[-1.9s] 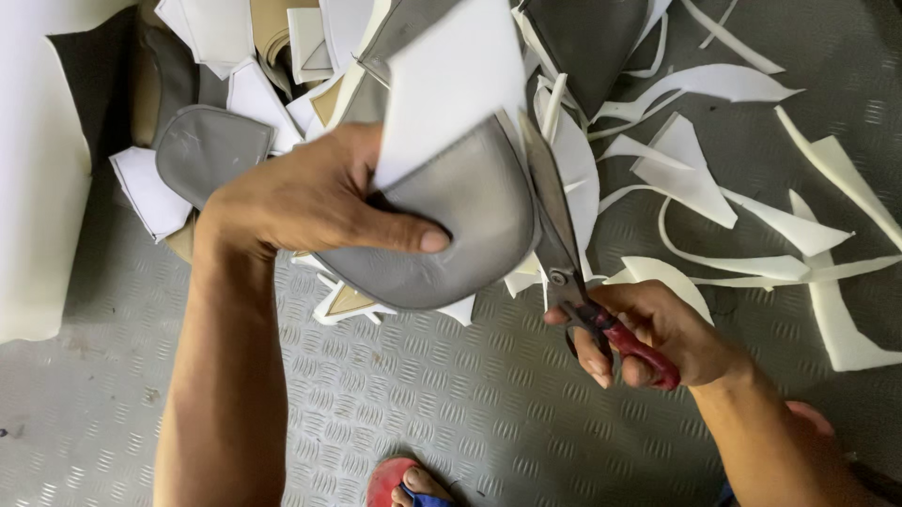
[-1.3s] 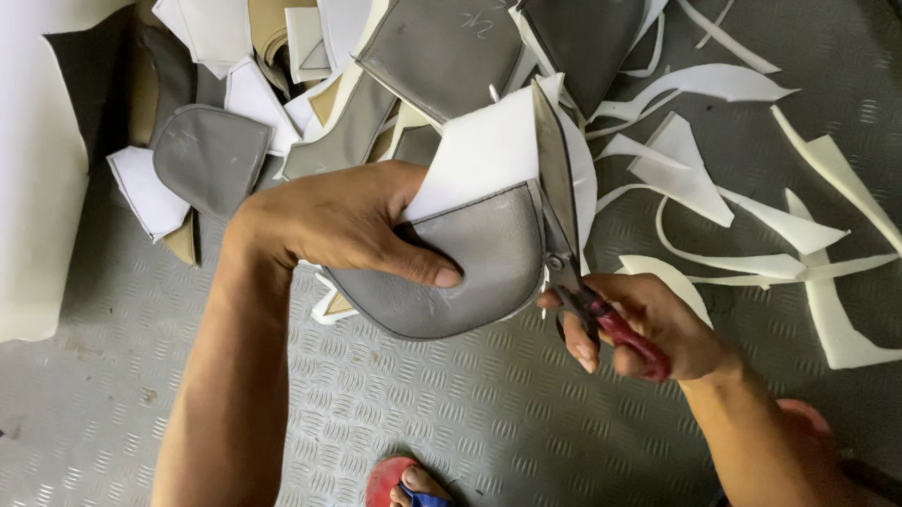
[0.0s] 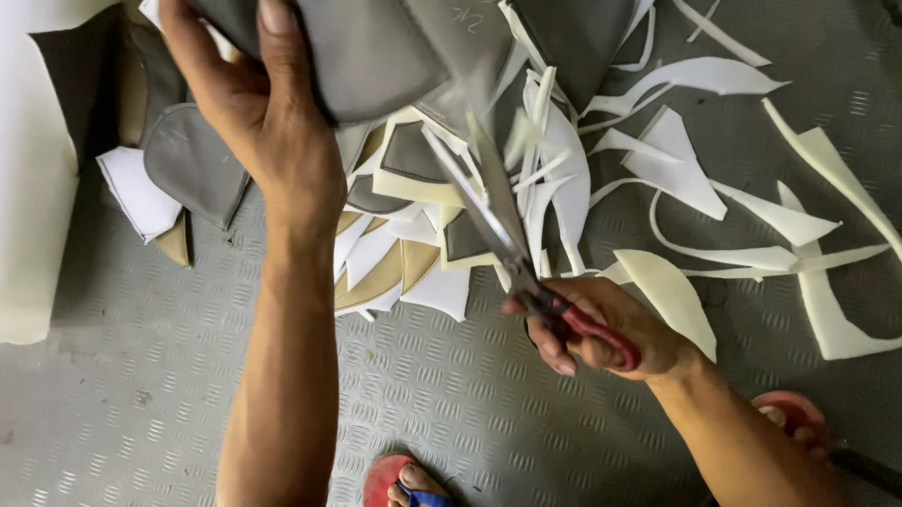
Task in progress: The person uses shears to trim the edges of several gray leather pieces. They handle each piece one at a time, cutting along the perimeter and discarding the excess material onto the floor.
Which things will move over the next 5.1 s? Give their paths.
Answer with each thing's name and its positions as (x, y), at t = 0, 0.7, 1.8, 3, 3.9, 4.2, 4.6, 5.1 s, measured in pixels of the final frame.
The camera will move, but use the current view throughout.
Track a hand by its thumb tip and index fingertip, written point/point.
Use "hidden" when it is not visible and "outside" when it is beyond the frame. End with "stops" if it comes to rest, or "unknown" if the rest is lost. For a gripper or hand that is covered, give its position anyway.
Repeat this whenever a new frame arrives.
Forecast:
red-handled shears: (519, 268) (534, 236) (550, 227) (624, 155) (543, 211) (544, 216) (545, 215) (542, 222)
small gray leather piece: (345, 49) (418, 83) (479, 132) (196, 127) stops
gray leather piece marked L-M: (575, 39) (575, 39) (575, 39) (572, 16) (362, 44) (355, 54) (357, 51) (367, 58)
left hand: (275, 14)/outside (378, 50)/outside (453, 135)/(431, 70) outside (344, 142)/(339, 146) (345, 150)/(343, 153) (348, 152)/(348, 153) (354, 166)/(349, 167)
right hand: (580, 330)/(509, 309) (583, 336)/(516, 279) (574, 313)/(516, 263) (619, 247)/(584, 199) (587, 295)/(522, 248) (577, 310)/(529, 251) (567, 310)/(530, 252) (587, 319)/(524, 264)

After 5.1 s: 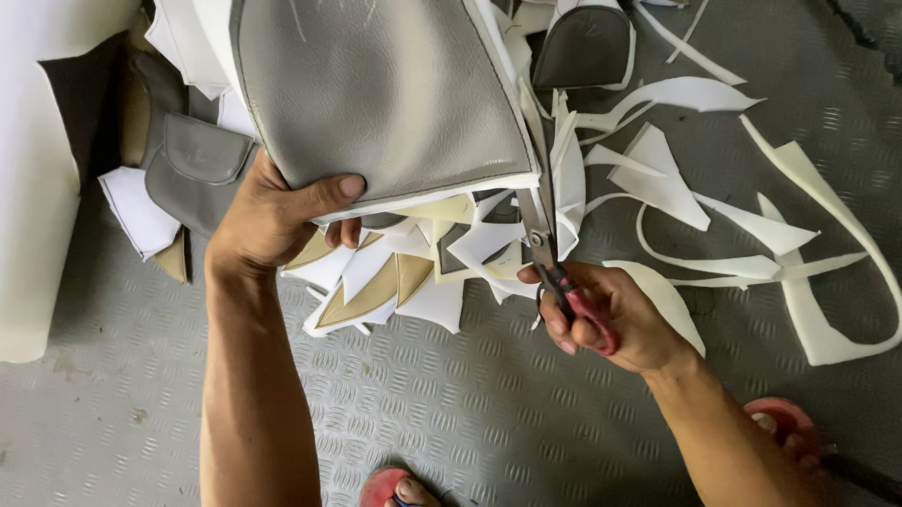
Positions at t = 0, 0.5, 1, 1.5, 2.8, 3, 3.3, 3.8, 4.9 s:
red-handled shears: (541, 239) (547, 242) (554, 240) (551, 230) (568, 217) (566, 223) (562, 231) (561, 239) (566, 263)
gray leather piece marked L-M: (381, 87) (410, 107) (426, 132) (429, 149) (411, 127) (407, 131) (401, 142) (407, 165) (408, 210)
left hand: (361, 186)/(356, 187) (378, 206)/(370, 208) (385, 223)/(378, 219) (379, 231)/(384, 209) (416, 194)/(402, 146) (406, 199)/(397, 149) (397, 204)/(390, 151) (398, 220)/(392, 162) (379, 252)/(388, 190)
right hand: (587, 333)/(524, 280) (595, 326)/(526, 275) (590, 311)/(525, 273) (586, 314)/(547, 290) (600, 323)/(542, 256) (603, 326)/(546, 262) (602, 332)/(543, 269) (602, 333)/(543, 272) (614, 355)/(552, 297)

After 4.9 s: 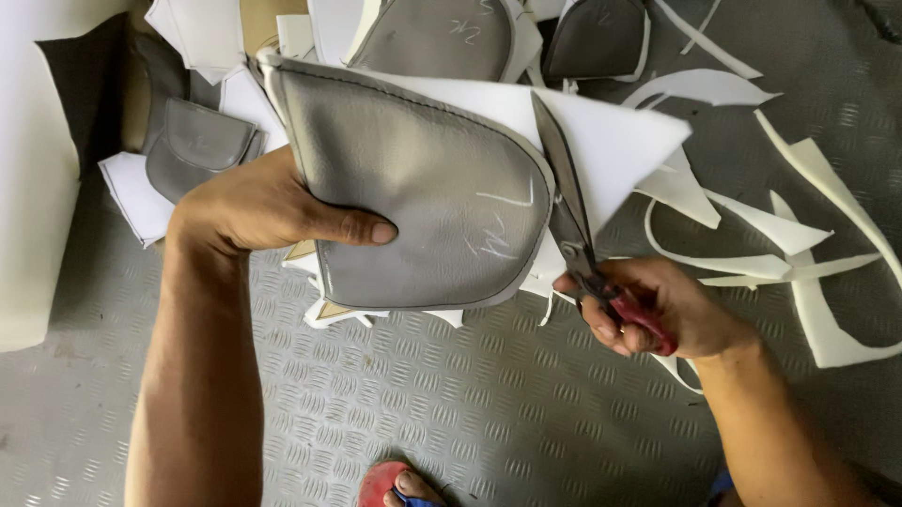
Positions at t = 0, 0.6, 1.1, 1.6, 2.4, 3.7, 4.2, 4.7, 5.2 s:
red-handled shears: (575, 253) (584, 266) (577, 288) (569, 284) (561, 268) (590, 156) (533, 219) (534, 227) (551, 211)
gray leather piece marked L-M: (416, 197) (406, 188) (422, 224) (442, 264) (443, 292) (392, 53) (360, 67) (369, 59) (412, 64)
left hand: (386, 240)/(396, 177) (384, 214)/(403, 142) (403, 236)/(421, 184) (433, 271)/(444, 238) (453, 297)/(476, 255) (456, 129)/(448, 118) (444, 129)/(434, 111) (417, 122)/(405, 99) (458, 144)/(451, 121)
right hand: (624, 347)/(560, 288) (637, 353)/(571, 297) (658, 359)/(574, 326) (643, 367)/(556, 310) (585, 329)/(542, 296) (536, 251)/(544, 200) (561, 327)/(512, 251) (544, 330)/(514, 267) (582, 324)/(516, 261)

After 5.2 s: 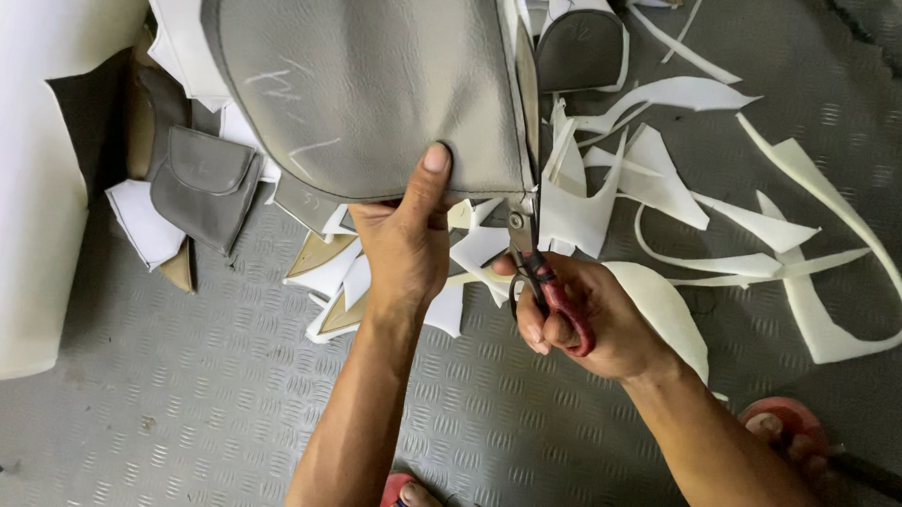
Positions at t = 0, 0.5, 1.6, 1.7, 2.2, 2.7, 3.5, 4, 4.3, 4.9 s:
red-handled shears: (523, 223) (544, 229) (636, 155) (615, 171) (700, 144) (663, 160) (516, 244) (531, 238) (526, 237) (546, 240)
gray leather piece marked L-M: (374, 92) (448, 115) (486, 164) (446, 154) (373, 344) (157, 160) stops
gray leather piece marked 2K SM: (414, 76) (414, 76) (414, 76) (414, 76) (414, 76) (414, 76) (373, 97) (385, 104) (389, 99) (422, 106)
left hand: (429, 162)/(423, 140) (470, 201)/(465, 175) (407, 212)/(410, 178) (382, 202)/(387, 165) (363, 308)/(373, 298) (340, 208)/(350, 224) (376, 150)/(373, 122) (424, 162)/(410, 140) (426, 161)/(409, 138) (451, 182)/(444, 167)
right hand: (555, 331)/(495, 271) (561, 301)/(512, 269) (622, 258)/(599, 205) (613, 273)/(590, 216) (669, 230)/(657, 197) (647, 237)/(627, 198) (530, 327)/(496, 265) (548, 326)/(507, 271) (543, 333)/(509, 275) (576, 323)/(514, 271)

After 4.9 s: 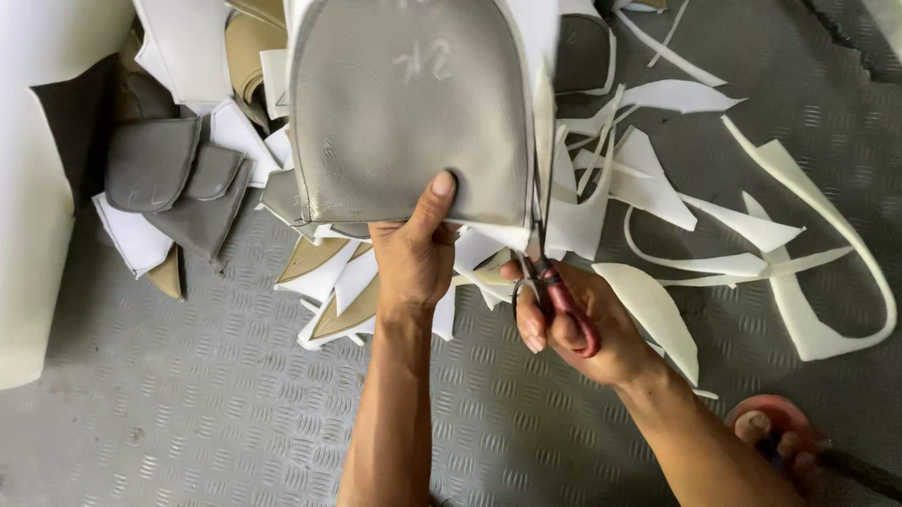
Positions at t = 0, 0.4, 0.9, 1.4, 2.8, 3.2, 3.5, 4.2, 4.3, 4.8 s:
red-handled shears: (537, 242) (541, 234) (550, 214) (545, 226) (532, 256) (536, 259) (538, 275) (527, 297) (518, 294) (512, 245)
gray leather piece marked 2K SM: (411, 110) (425, 121) (426, 136) (393, 141) (370, 201) (373, 208) (372, 218) (381, 265) (396, 279) (451, 335)
left hand: (442, 185)/(435, 170) (445, 197)/(443, 179) (429, 213)/(426, 186) (389, 214)/(385, 172) (343, 225)/(355, 168) (345, 233)/(358, 161) (343, 238)/(358, 171) (341, 270)/(339, 187) (346, 280)/(350, 222) (387, 338)/(375, 315)
right hand: (568, 324)/(506, 274) (580, 320)/(527, 285) (574, 311)/(523, 264) (586, 328)/(525, 274) (598, 343)/(523, 301) (615, 346)/(526, 303) (622, 348)/(530, 317) (578, 311)/(528, 329) (569, 340)/(515, 330) (532, 328)/(500, 274)

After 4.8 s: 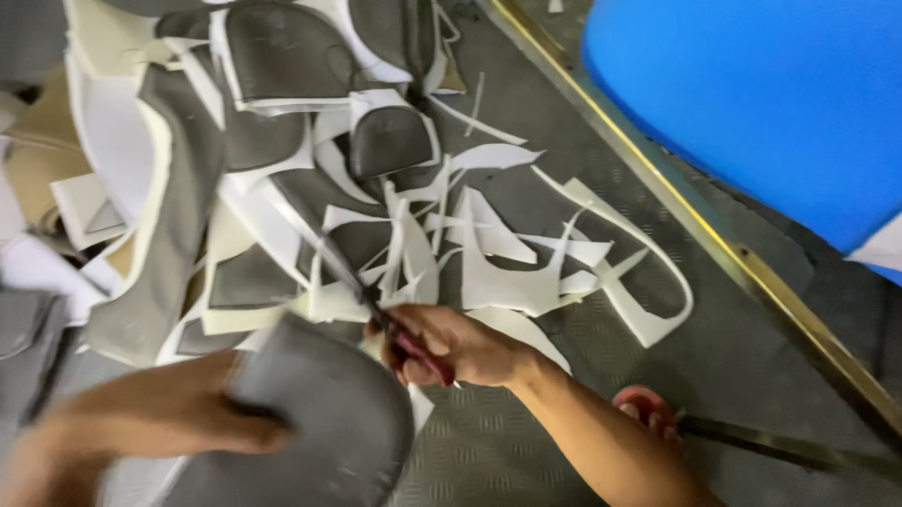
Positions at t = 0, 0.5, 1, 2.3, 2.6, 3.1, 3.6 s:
red-handled shears: (374, 310) (450, 176) (383, 303) (406, 325) (409, 328) (419, 340) (419, 341)
gray leather piece marked 2K SM: (310, 422) (347, 273) (243, 268) (181, 351) (187, 345) (236, 361) (265, 378)
left hand: (272, 440)/(260, 417) (309, 390)/(326, 306) (193, 309)/(193, 268) (133, 375)/(150, 325) (139, 372)/(153, 318) (199, 380)/(211, 328) (242, 391)/(261, 345)
right hand: (410, 382)/(371, 339) (409, 238)/(416, 227) (420, 368)/(384, 353) (488, 391)/(424, 361) (483, 391)/(432, 369) (462, 390)/(423, 371) (458, 398)/(423, 376)

